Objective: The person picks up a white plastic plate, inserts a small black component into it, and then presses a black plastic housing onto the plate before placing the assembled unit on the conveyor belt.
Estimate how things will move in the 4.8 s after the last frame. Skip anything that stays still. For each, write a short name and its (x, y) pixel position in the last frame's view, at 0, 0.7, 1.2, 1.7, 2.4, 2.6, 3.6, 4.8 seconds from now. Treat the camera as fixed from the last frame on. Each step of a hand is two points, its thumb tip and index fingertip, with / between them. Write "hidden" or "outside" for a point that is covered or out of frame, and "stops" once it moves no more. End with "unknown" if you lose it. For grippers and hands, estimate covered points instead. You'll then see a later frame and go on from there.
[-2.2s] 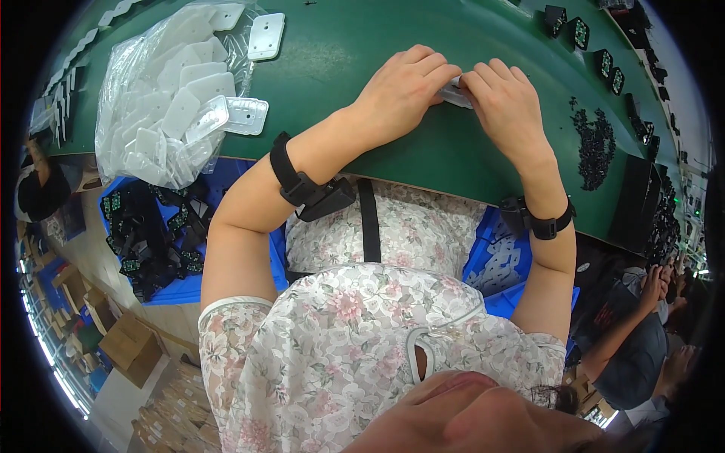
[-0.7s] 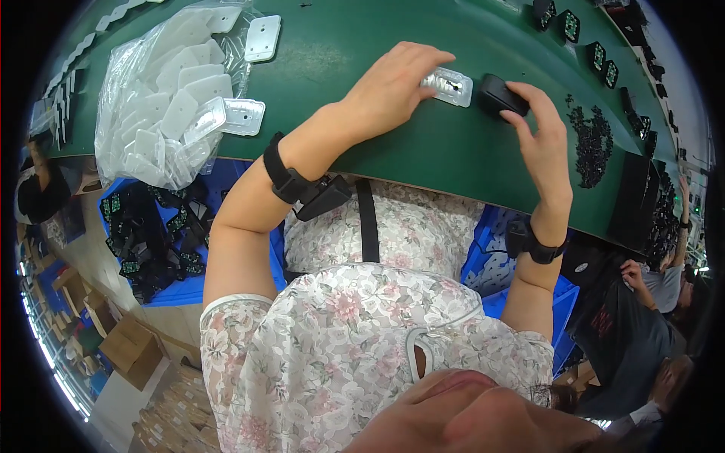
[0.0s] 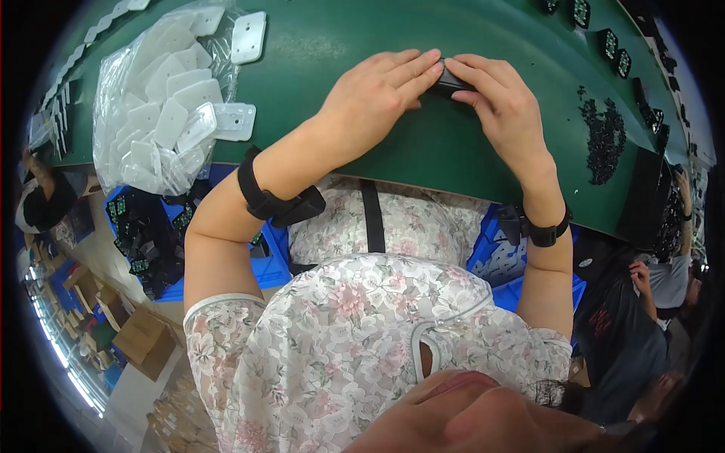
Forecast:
white plastic plate: (441, 63) (460, 50) outside outside stops
black plastic housing: (452, 77) (470, 27) hidden hidden hidden hidden hidden hidden
white plastic plate: (248, 37) (248, 37) hidden hidden (256, 32) (240, 23) (406, 29) (478, 89)
left hand: (408, 94)/(443, 68) (444, 53)/(437, 40) outside outside (266, 46)/(243, 26) (233, 42)/(234, 19) (362, 12)/outside (449, 86)/(464, 78)
right hand: (467, 87)/(459, 59) (469, 49)/(471, 17) (509, 37)/(507, 15) (504, 32)/(496, 17) (606, 94)/(610, 89) (569, 106)/(585, 106) (588, 132)/(596, 120) (520, 101)/(518, 85)

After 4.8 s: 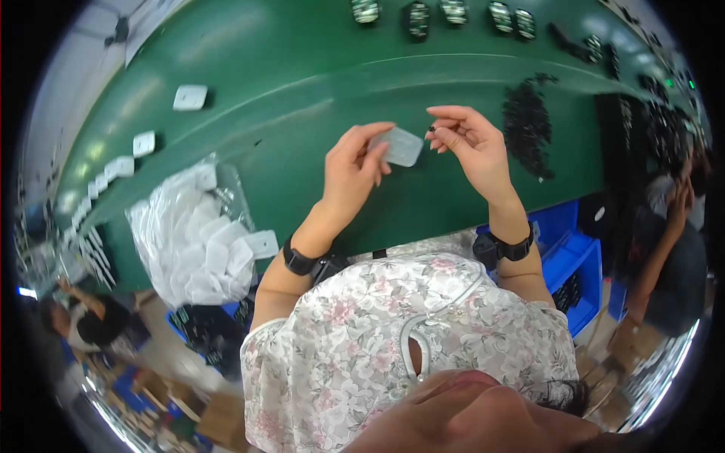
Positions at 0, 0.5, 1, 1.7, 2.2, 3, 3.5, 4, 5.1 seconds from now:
white plastic plate: (398, 146) (388, 143) (381, 147) (382, 139) (378, 152) (325, 150) (340, 141) (358, 151) (354, 123)
black plastic housing: (365, 9) (365, 9) (365, 9) (365, 9) (365, 9) (366, 33) (401, 129) (377, 138) (332, 118)
small black pin: (432, 129) (393, 138) (381, 148) (380, 149) (377, 157) (320, 144) (338, 136) (361, 145) hidden
left hand: (383, 143)/(391, 130) (379, 146)/(386, 137) (371, 153)/(375, 135) (375, 153)/(375, 149) (369, 162)/(368, 163) (310, 128)/(308, 124) (344, 162)/(326, 138) (343, 164)/(345, 134) (346, 136)/(337, 123)
right hand: (440, 129)/(433, 115) (401, 140)/(402, 134) (391, 149)/(393, 142) (386, 146)/(389, 144) (385, 159)/(395, 133) (378, 24)/(348, 14) (408, 130)/(411, 104) (406, 136)/(391, 111) (357, 122)/(347, 86)

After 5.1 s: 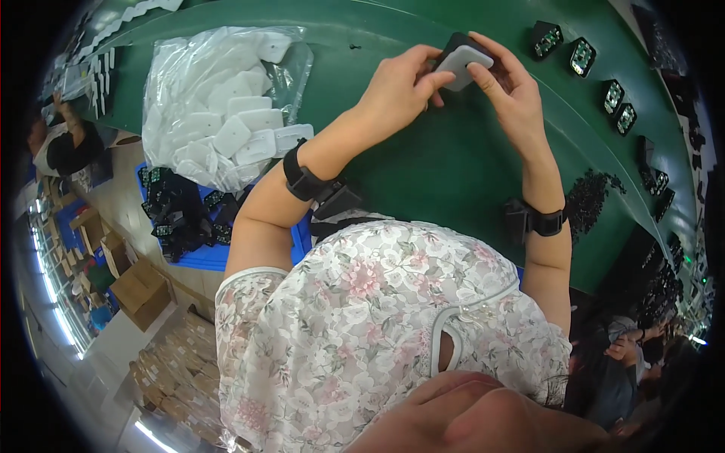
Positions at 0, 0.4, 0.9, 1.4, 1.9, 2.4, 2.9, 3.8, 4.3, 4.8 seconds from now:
white plastic plate: (272, 46) (273, 46) (273, 46) (274, 45) (291, 47) (489, 120) (478, 123) (467, 106) (459, 104) (429, 97)
black plastic housing: (546, 40) (546, 40) (546, 40) (546, 40) (546, 40) (546, 40) (546, 40) (546, 40) (546, 40) (503, 48)
small black pin: hidden hidden hidden hidden hidden (496, 114) (481, 115) (462, 112) (450, 101) hidden
left hand: (449, 74)/(441, 58) outside outside (276, 59)/(265, 48) (291, 46)/(285, 43) (488, 119)/(492, 107) (473, 119)/(479, 105) (457, 112)/(451, 110) (436, 93)/(446, 81) (422, 79)/(433, 70)
right hand: (471, 68)/(477, 34) (567, 85)/(567, 60) (582, 166)/(593, 164) (585, 162)/(588, 163) (597, 161)/(598, 155) (507, 113)/(507, 105) (493, 123)/(498, 119) (478, 110)/(489, 106) (467, 105)/(471, 93) (524, 51)/(511, 17)

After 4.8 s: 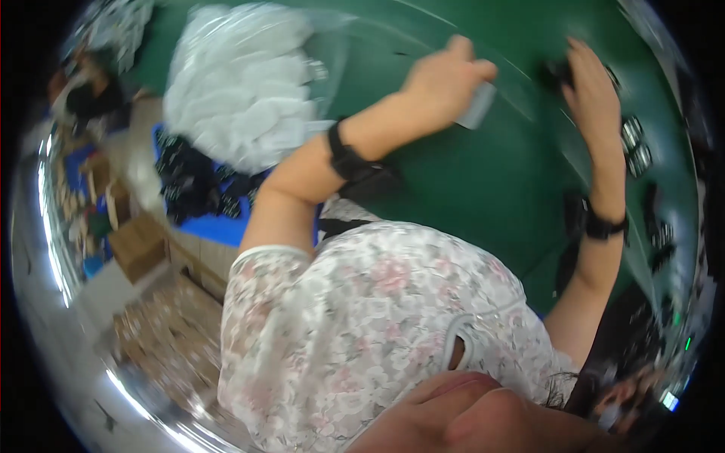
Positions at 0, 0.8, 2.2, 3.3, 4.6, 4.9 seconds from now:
white plastic plate: (477, 104) (501, 111) hidden outside hidden hidden
black plastic housing: (557, 75) (551, 140) (498, 111) hidden hidden hidden
white plastic plate: (324, 129) (324, 129) (324, 129) (324, 129) (343, 112) (467, 114)
left hand: (474, 85)/(486, 79) (484, 110)/(501, 97) (453, 112)/(490, 97) outside (339, 113)/(356, 92) (462, 107)/(477, 92)
right hand: (573, 81)/(569, 47) (560, 145)/(570, 128) (508, 130)/(506, 99) (638, 191)/(638, 179) (600, 189)/(603, 187) (584, 162)/(588, 157)

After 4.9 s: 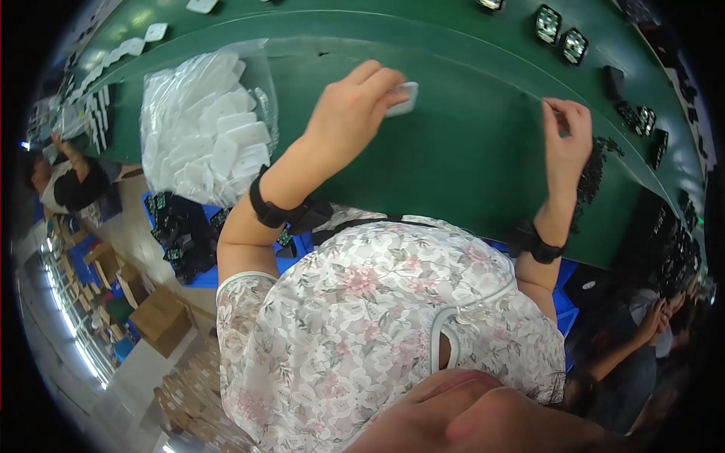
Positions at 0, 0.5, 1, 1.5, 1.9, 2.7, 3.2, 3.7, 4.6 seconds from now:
white plastic plate: (400, 99) (459, 125) (468, 97) (461, 95) (459, 108) (415, 81) (431, 81) hidden hidden
black plastic housing: (492, 3) hidden hidden hidden hidden (489, 8) (492, 68) (430, 81) (433, 85)
small black pin: (543, 100) (473, 106) (463, 103) hidden hidden (416, 71) (436, 80) hidden hidden
left hand: (398, 95)/(405, 75) (465, 111)/(471, 99) (454, 106)/(451, 100) (451, 105)/(447, 102) (448, 111)/(444, 108) (421, 56)/(421, 47) (410, 89)/(428, 61) (385, 86)/(419, 61) (382, 95)/(421, 70)
right hand: (549, 106)/(551, 100) (481, 112)/(482, 106) (472, 111)/(475, 107) (461, 108)/(468, 101) (460, 116)/(470, 103) outside (496, 82)/(499, 54) (448, 91)/(437, 65) (450, 101)/(432, 76)

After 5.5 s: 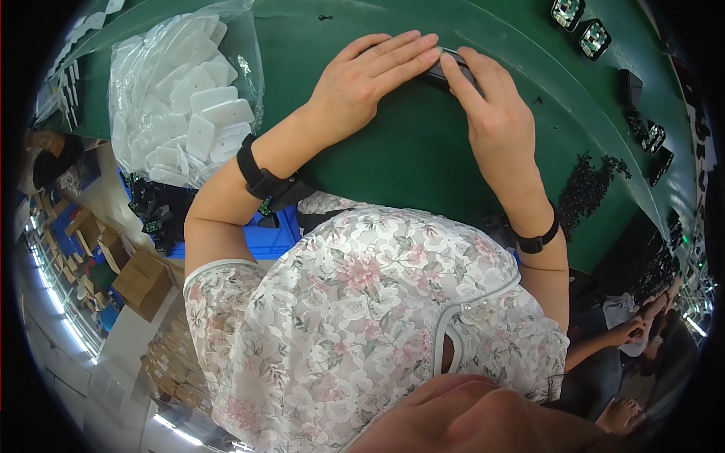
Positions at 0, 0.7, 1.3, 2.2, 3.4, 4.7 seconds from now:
black plastic housing: (446, 67) (489, 43) (474, 44) (458, 66) (451, 53) (455, 54)
left hand: (388, 68)/(434, 51) (415, 30)/outside (485, 58)/(454, 15) (464, 60)/(478, 34) (401, 46)/(427, 19) (405, 71)/(439, 46)
right hand: (466, 89)/(447, 56) (509, 58)/(503, 29) (508, 60)/(483, 30) (474, 71)/(449, 44) (469, 68)/(462, 40) (471, 66)/(455, 42)

